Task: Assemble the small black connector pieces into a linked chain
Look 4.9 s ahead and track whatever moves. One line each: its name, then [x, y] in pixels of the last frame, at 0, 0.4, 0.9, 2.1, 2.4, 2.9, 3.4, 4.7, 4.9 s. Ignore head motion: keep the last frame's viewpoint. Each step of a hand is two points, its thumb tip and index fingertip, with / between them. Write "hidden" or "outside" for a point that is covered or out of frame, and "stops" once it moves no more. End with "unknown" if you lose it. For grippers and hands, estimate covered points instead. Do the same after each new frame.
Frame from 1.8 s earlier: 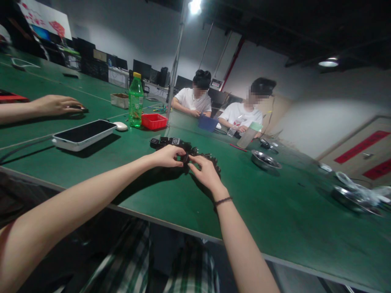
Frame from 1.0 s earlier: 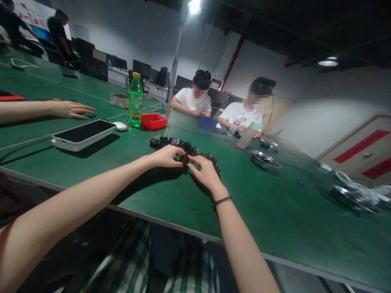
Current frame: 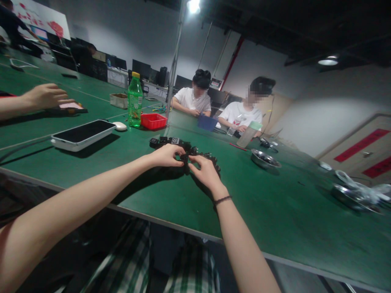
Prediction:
small black connector piece: hidden hidden [203, 160] [202, 162] [202, 162] [202, 162] [198, 161] [195, 162] [195, 162]
right hand: [189, 164]/[186, 158] [193, 164]/[188, 157] [208, 160]/[201, 154] [201, 166]/[199, 161] [201, 166]/[198, 160] [201, 166]/[198, 161] [198, 164]/[197, 157] [193, 165]/[192, 159] [193, 165]/[193, 159]

